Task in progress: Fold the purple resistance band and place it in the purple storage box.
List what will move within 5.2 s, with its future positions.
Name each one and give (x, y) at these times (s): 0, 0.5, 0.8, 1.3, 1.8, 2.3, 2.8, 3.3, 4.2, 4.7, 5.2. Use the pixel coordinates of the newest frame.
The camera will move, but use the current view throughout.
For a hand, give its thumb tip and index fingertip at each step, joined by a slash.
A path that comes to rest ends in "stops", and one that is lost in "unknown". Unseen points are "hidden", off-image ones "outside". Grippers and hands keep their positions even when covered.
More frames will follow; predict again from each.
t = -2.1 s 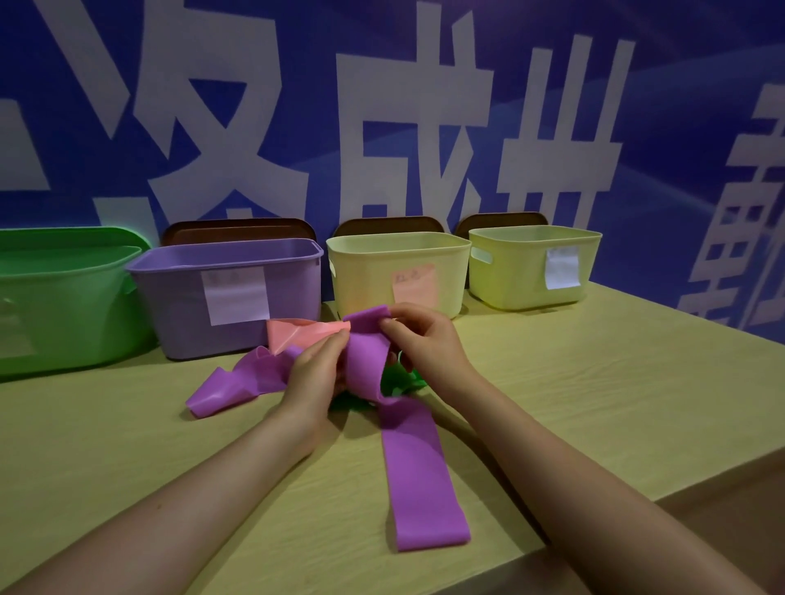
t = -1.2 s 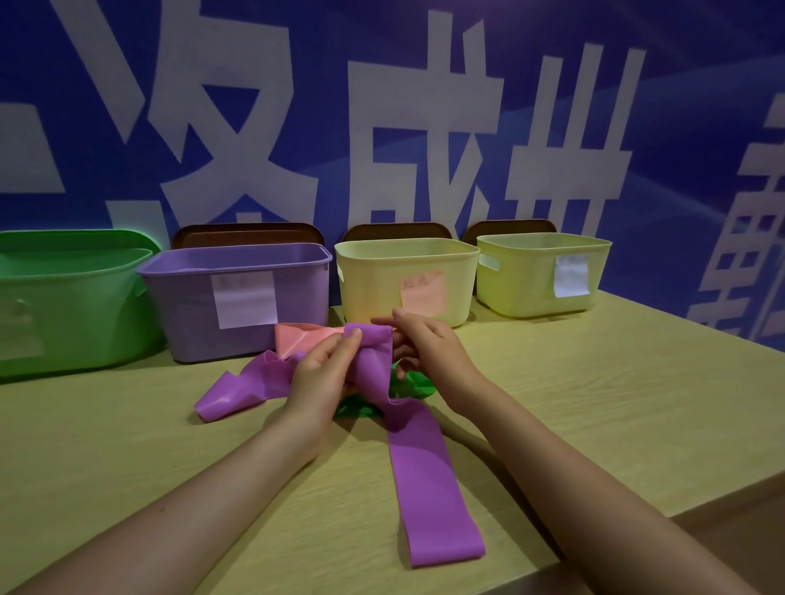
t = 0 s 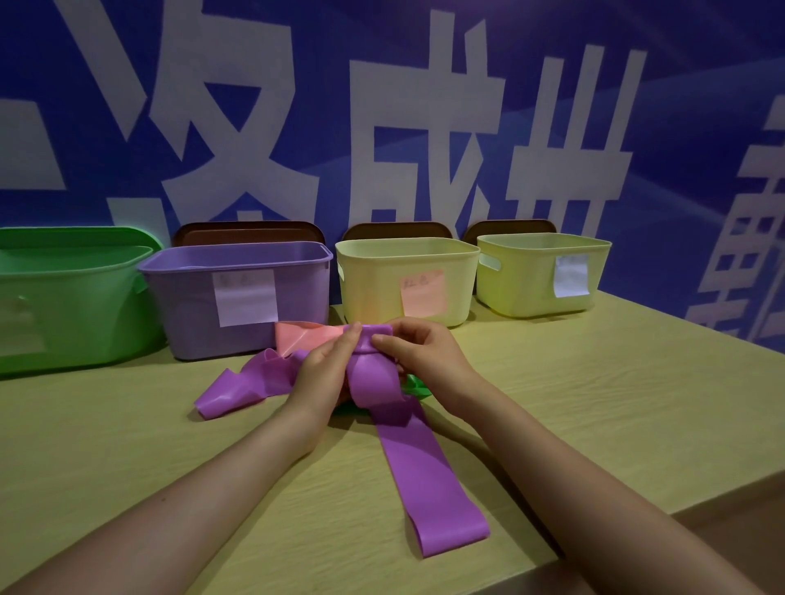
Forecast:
purple resistance band: (400, 420) (399, 426) (371, 433) (374, 432) (377, 436) (373, 437) (358, 437) (360, 434) (358, 427) (363, 427) (345, 413)
left hand: (358, 322)/(378, 332) (357, 340)/(377, 341) (343, 337)/(372, 341) (360, 334)/(376, 334) (366, 340)/(379, 346) (359, 337)/(371, 338) (357, 347)/(379, 347) (354, 343)/(391, 347) (360, 342)/(370, 340) (362, 344)/(375, 337) (364, 334)/(376, 344)
right hand: (372, 338)/(369, 341) (379, 336)/(368, 321) (385, 344)/(362, 327) (390, 322)/(368, 325) (381, 335)/(374, 341) (372, 339)/(370, 337) (376, 339)/(377, 335) (373, 350)/(363, 335) (373, 341)/(368, 337) (373, 340)/(364, 342) (376, 335)/(369, 320)

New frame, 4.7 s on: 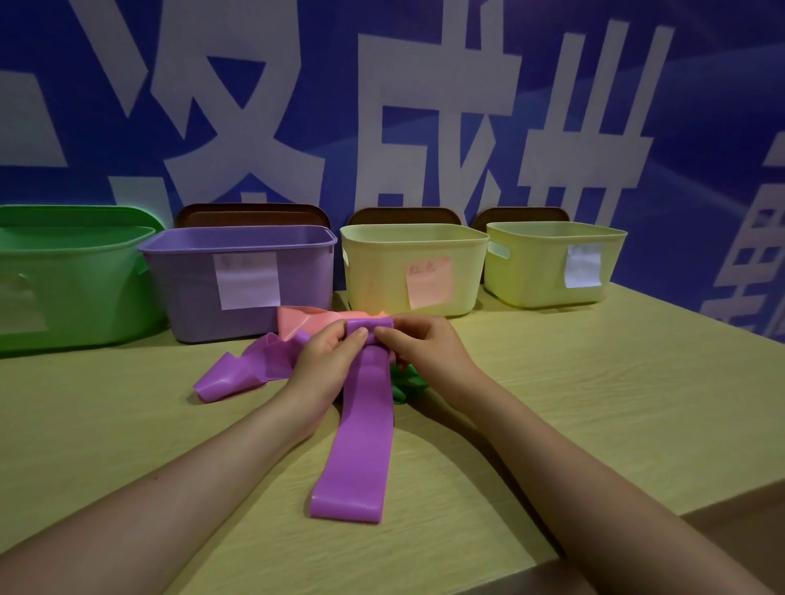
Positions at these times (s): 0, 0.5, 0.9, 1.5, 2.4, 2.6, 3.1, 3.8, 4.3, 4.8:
purple resistance band: (364, 415) (346, 400) (353, 394) (376, 386) (377, 390) (371, 386) (364, 376) (360, 377) (370, 369) (375, 355)
left hand: (365, 330)/(379, 324) (367, 320)/(379, 331) (355, 316)/(378, 335) (367, 326)/(393, 327) (364, 322)/(379, 324) (365, 321)/(381, 320) (362, 308)/(379, 332) (367, 315)/(384, 335) (376, 320)/(391, 334) (372, 316)/(381, 332)
right hand: (377, 327)/(367, 329) (379, 321)/(372, 306) (381, 340)/(358, 311) (378, 326)/(369, 332) (376, 322)/(380, 343) (375, 322)/(374, 336) (378, 321)/(372, 307) (383, 315)/(365, 326) (381, 320)/(375, 326) (391, 314)/(390, 321)

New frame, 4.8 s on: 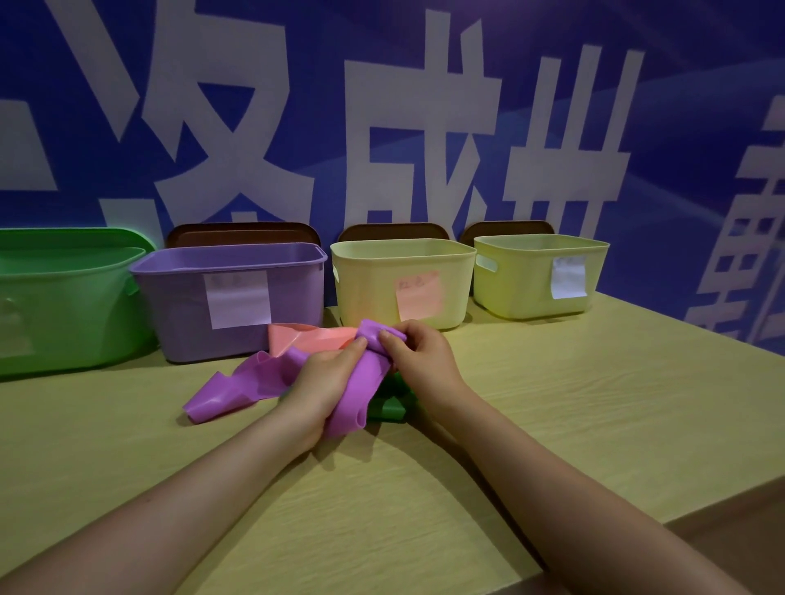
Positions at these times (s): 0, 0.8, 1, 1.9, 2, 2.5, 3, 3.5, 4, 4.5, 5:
purple resistance band: (365, 371) (355, 380) (354, 382) (375, 373) (374, 374) (372, 373) (369, 375) (369, 361) (369, 352) (357, 354) (366, 348)
left hand: (362, 332)/(372, 348) (344, 330)/(368, 357) (344, 345)/(374, 357) (357, 330)/(385, 337) (359, 331)/(386, 336) (359, 332)/(377, 338) (358, 336)/(374, 338) (365, 319)/(383, 337) (356, 331)/(371, 355) (343, 326)/(366, 348) (358, 342)/(377, 345)
right hand: (381, 329)/(380, 337) (366, 355)/(354, 331) (364, 347)/(348, 338) (371, 337)/(365, 342) (371, 337)/(365, 344) (369, 338)/(364, 343) (366, 335)/(373, 357) (377, 320)/(373, 342) (372, 335)/(377, 338) (364, 348)/(354, 325) (369, 338)/(361, 338)

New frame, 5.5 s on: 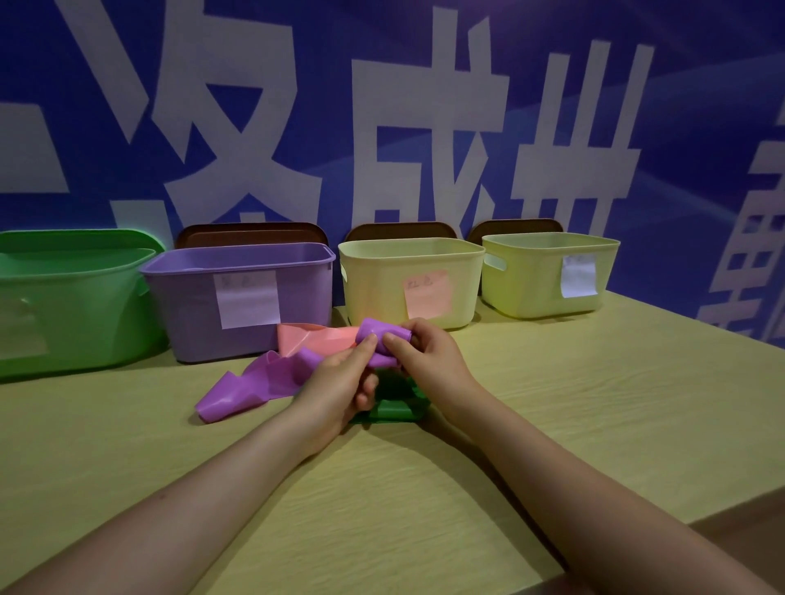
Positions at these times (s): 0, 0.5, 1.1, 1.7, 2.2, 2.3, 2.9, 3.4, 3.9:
left hand: (375, 335)/(391, 353) (368, 342)/(385, 355) (364, 344)/(381, 349) (368, 341)/(387, 339) (369, 338)/(389, 334) (371, 340)/(390, 334) (377, 345)/(392, 350) (374, 344)/(391, 349) (374, 348)/(386, 339)
right hand: (382, 334)/(384, 338) (382, 335)/(379, 329) (390, 341)/(372, 321) (387, 338)/(378, 336) (385, 332)/(379, 336) (386, 331)/(381, 334) (388, 330)/(395, 333) (385, 335)/(392, 337) (383, 338)/(387, 341)

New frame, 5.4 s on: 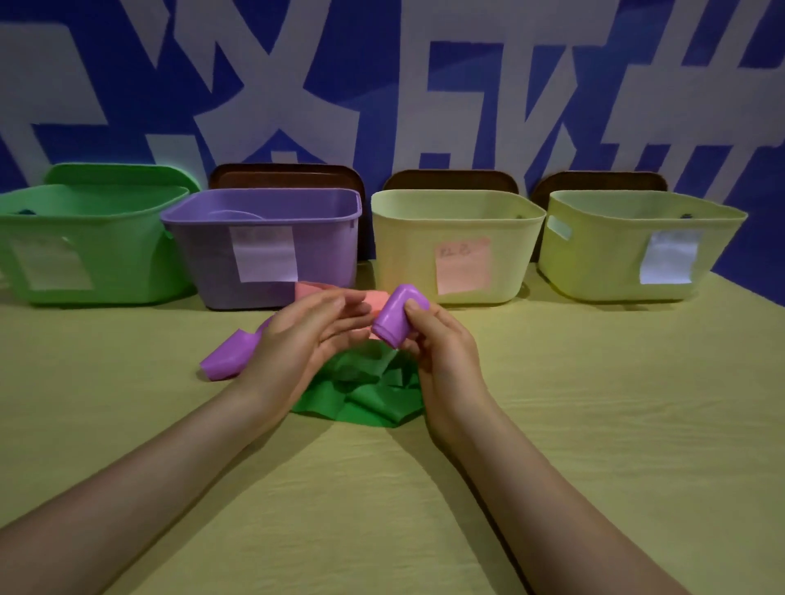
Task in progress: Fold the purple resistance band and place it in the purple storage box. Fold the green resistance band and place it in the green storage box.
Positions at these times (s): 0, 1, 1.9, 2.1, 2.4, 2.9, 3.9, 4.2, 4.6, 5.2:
purple resistance band: (400, 314) (385, 87) (280, 240) (277, 251) (279, 270) (276, 275) (278, 268) stops
left hand: (338, 299)/(362, 294) (143, 123)/(156, 126) (193, 194)/(195, 197) (194, 198)/(196, 202) (193, 197)/(196, 201) (194, 195)/(198, 200) (195, 149)/(204, 150) (226, 180)/(243, 176) (284, 315)/(291, 324) (298, 362)/(308, 355)
right hand: (401, 311)/(401, 313) (386, 92)/(381, 83) (278, 246)/(280, 237) (275, 252)/(275, 241) (272, 260)/(280, 272) (268, 265)/(286, 279) (270, 205)/(276, 208) (293, 172)/(285, 168) (382, 325)/(386, 337) (410, 340)/(411, 349)

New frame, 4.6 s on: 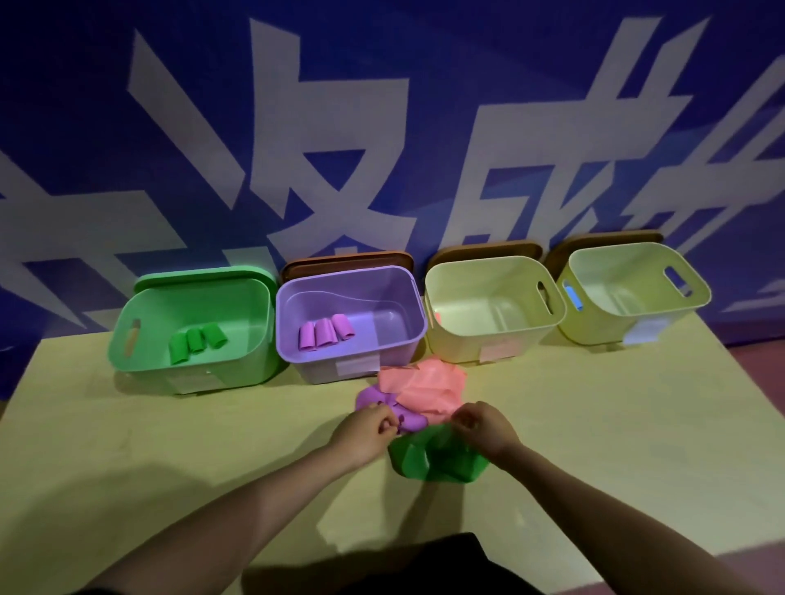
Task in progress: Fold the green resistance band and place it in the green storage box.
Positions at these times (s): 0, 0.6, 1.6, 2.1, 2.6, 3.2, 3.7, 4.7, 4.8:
green resistance band: (437, 454) (445, 458) (364, 367) (398, 393) (380, 381) (398, 398) (403, 403) (427, 425) (416, 417)
pink resistance band: (424, 389) (429, 390) (466, 411) (453, 484) stops
left hand: (392, 426)/(394, 426) (400, 446)/(402, 434) (379, 329)/(390, 339) (384, 316)/(394, 325) (332, 311)/(340, 327) (344, 336)/(341, 345) (347, 376)/(343, 364) (399, 376)/(411, 372) (408, 380)/(415, 379)
right hand: (454, 423)/(454, 426) (470, 425)/(467, 422) (479, 400)/(490, 406) (411, 404)/(407, 386) (447, 406)/(434, 414) (466, 380)/(451, 400) (460, 417)/(456, 417) (425, 375)/(422, 380) (424, 377)/(421, 381)

